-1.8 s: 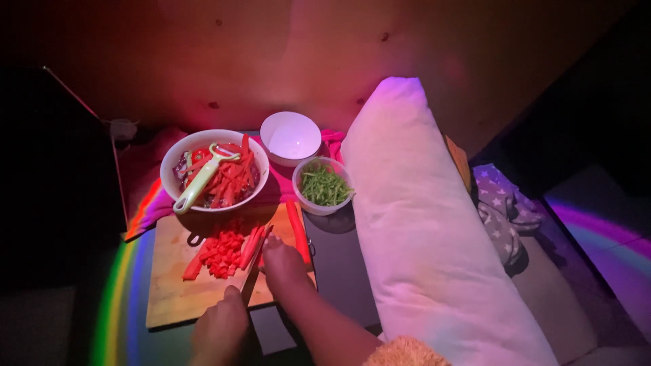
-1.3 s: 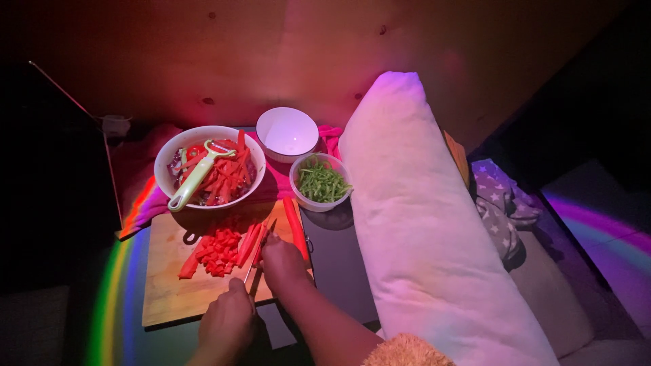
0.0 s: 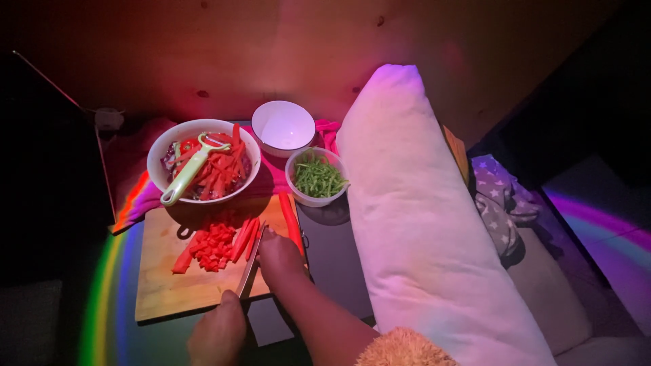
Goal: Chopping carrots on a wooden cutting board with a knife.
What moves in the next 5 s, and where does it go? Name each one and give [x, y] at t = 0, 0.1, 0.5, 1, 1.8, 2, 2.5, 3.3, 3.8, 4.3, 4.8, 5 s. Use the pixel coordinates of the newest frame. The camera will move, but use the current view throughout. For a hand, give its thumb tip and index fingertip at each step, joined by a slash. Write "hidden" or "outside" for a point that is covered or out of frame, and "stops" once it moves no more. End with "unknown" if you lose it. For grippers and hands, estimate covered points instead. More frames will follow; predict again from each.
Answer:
kitchen knife: [250, 264] [250, 264] [249, 243] [230, 251] [194, 256] [194, 249] [232, 239] [236, 240] [242, 242] [238, 247] [232, 259] [234, 252]
bunch of thin carrot sticks: [245, 239] [245, 239] [245, 239] [249, 243] [253, 220] [253, 220] [259, 228] [262, 225] [255, 254] [256, 254] [255, 250] [252, 249]
left hand: [235, 308]/[229, 309] [236, 309]/[229, 310] [239, 284]/[229, 287] [227, 272]/[224, 291] [184, 276]/[173, 311] [184, 273]/[175, 311] [216, 277]/[210, 279] [223, 272]/[212, 276] [225, 276]/[215, 283] [225, 290]/[215, 297] [208, 308]/[204, 309] [213, 298]/[208, 299]
right hand: [262, 255]/[267, 241] [264, 245]/[265, 246] [257, 264]/[261, 242] [245, 212]/[251, 238] [220, 187]/[209, 215] [215, 194]/[214, 219] [256, 232]/[277, 218] [263, 227]/[269, 227] [258, 255]/[254, 252] [258, 259]/[263, 254] [258, 252]/[259, 248] [255, 252]/[259, 251]

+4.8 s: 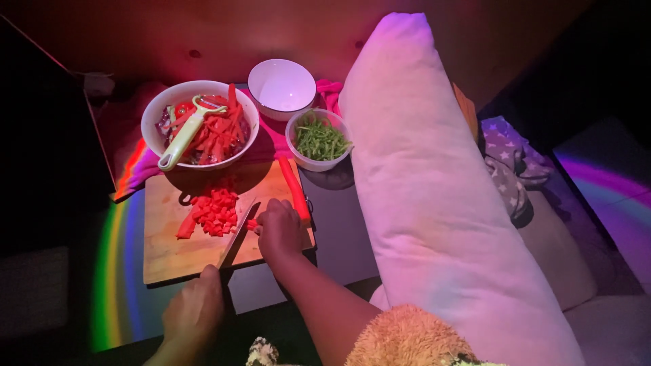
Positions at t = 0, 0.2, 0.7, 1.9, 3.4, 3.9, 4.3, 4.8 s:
kitchen knife: [235, 236] [237, 228] [238, 233] [248, 226] [242, 223] [235, 217] [232, 222] [242, 214]
bunch of thin carrot sticks: [257, 226] [254, 225] [256, 227] [258, 229] [260, 221] [254, 215] [250, 212] [254, 216]
left hand: [213, 284]/[209, 285] [217, 274]/[212, 275] [218, 281]/[211, 281] [233, 270]/[224, 273] [228, 263]/[218, 269] [223, 255]/[212, 260] [220, 263]/[211, 260] [228, 256]/[219, 260]

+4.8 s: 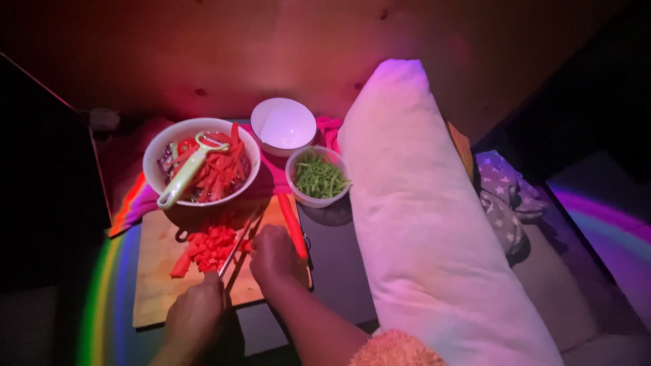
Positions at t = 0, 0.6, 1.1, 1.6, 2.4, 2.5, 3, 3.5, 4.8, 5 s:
kitchen knife: [237, 244] [234, 247] [235, 258] [241, 248] [248, 243] [246, 244] [240, 260] [247, 246] [232, 251] [232, 250]
left hand: [221, 289]/[212, 292] [220, 298]/[209, 298] [216, 304]/[208, 306] [228, 292]/[219, 294] [230, 283]/[221, 289] [231, 283]/[223, 288] [219, 305]/[210, 301] [231, 285]/[220, 290] [212, 298]/[201, 302] [217, 290]/[207, 298]
right hand: [255, 255]/[255, 251] [254, 249]/[255, 243] [254, 249]/[254, 244] [254, 247]/[254, 241] [250, 255]/[257, 243] [255, 252]/[254, 242] [261, 241]/[260, 237] [259, 250]/[258, 241] [244, 257]/[248, 247] [241, 257]/[248, 246]

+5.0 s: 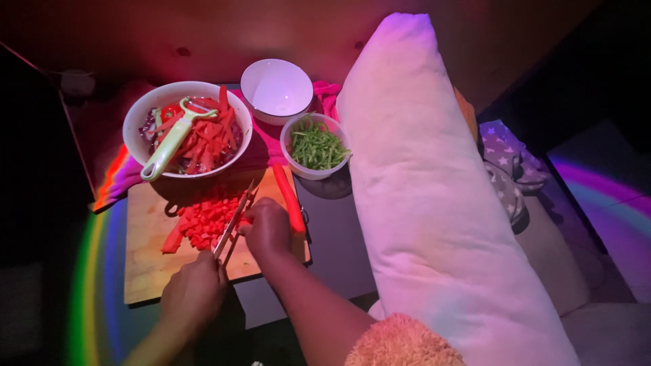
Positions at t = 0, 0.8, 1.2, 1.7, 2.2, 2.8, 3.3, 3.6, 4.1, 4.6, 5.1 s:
kitchen knife: [232, 224] [232, 221] [234, 224] [239, 224] [235, 247] [244, 217] [235, 230] [244, 223] [238, 241] [240, 231] [244, 226]
left hand: [219, 263]/[208, 271] [217, 267]/[206, 269] [219, 267]/[210, 271] [224, 264]/[213, 271] [213, 287]/[206, 285] [233, 253]/[224, 260] [218, 274]/[207, 276] [232, 259]/[221, 267] [218, 284]/[211, 281] [227, 269]/[216, 277] [231, 269]/[220, 275]
right hand: [241, 231]/[248, 220] [245, 229]/[252, 220] [249, 223]/[253, 219] [249, 228]/[254, 222] [255, 222]/[256, 219] [249, 225]/[256, 219] [251, 223]/[256, 220] [252, 228]/[253, 221] stops

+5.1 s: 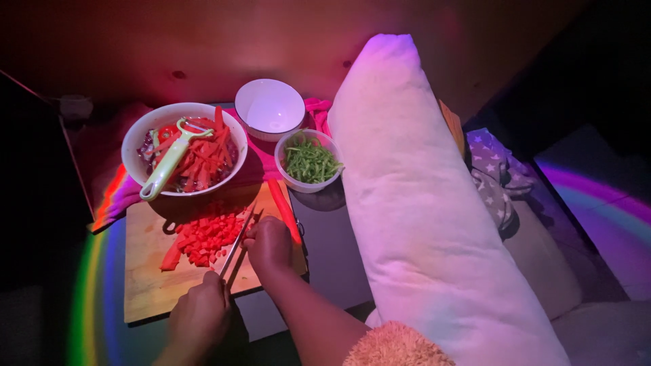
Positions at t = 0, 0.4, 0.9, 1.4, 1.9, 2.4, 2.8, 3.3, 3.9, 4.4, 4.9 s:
kitchen knife: [237, 242] [241, 232] [234, 248] [246, 238] [236, 248] [240, 245] [237, 245] [237, 258] [238, 253] [240, 260] [239, 242]
left hand: [225, 286]/[214, 293] [230, 282]/[220, 281] [219, 295]/[207, 299] [233, 290]/[221, 287] [224, 293]/[209, 296] [222, 293]/[212, 294] [219, 292]/[209, 292] [216, 304]/[208, 301] [217, 299]/[208, 298] [221, 302]/[209, 300] [223, 291]/[213, 292]
right hand: [246, 246]/[250, 238] [246, 245]/[247, 238] [247, 246]/[252, 241] [252, 244]/[251, 239] [252, 242]/[251, 238] [256, 240]/[255, 236] [251, 238]/[262, 240] [256, 242]/[256, 238] [258, 242]/[261, 239] [262, 241]/[261, 239] [248, 246]/[251, 240]

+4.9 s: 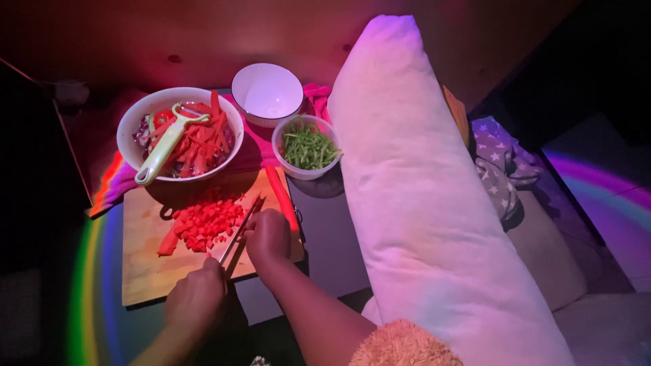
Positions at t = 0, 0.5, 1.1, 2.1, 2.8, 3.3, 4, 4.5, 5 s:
kitchen knife: [238, 232] [237, 233] [230, 239] [219, 255] [178, 241] [163, 243] [169, 239] [170, 236] [196, 230]
short flat carrot slice: [169, 243] [169, 243] [169, 243] [169, 243] [169, 243] [174, 235] [180, 225] [194, 234] [235, 202]
left hand: [222, 280]/[211, 281] [221, 280]/[210, 278] [212, 285]/[199, 287] [202, 282]/[186, 315] [164, 293]/[154, 295] [148, 289]/[147, 286] [149, 286]/[150, 283] [150, 281]/[151, 279] [168, 279]/[166, 274]
right hand: [247, 236]/[250, 230] [251, 232]/[251, 227] [253, 226]/[251, 220] [266, 194]/[256, 228] [194, 249]/[199, 239] [178, 268]/[177, 264] [188, 252]/[191, 248] [188, 231]/[187, 222] [245, 195]/[245, 188]

